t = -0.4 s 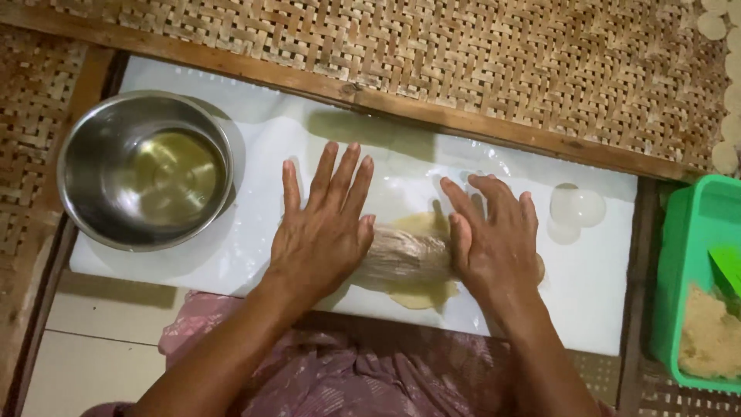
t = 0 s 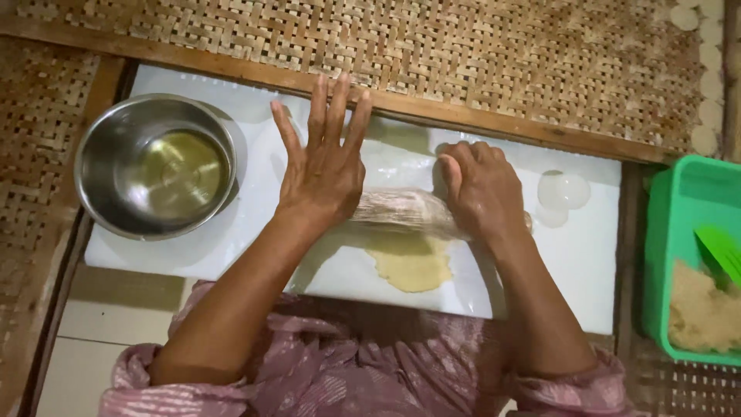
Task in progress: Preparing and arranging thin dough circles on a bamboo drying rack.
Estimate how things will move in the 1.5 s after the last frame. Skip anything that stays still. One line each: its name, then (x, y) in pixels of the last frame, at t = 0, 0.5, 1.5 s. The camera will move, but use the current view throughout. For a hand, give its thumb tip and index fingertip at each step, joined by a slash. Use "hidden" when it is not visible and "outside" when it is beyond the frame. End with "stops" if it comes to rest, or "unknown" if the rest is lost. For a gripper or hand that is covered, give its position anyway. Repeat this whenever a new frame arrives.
plastic-wrapped wooden rolling pin: (404, 212) (406, 239) (410, 265)
left hand: (351, 160)/(364, 97) (372, 224)/(359, 179) (370, 275)/(374, 223)
right hand: (446, 162)/(443, 153) (442, 214)/(440, 179) (439, 294)/(454, 241)

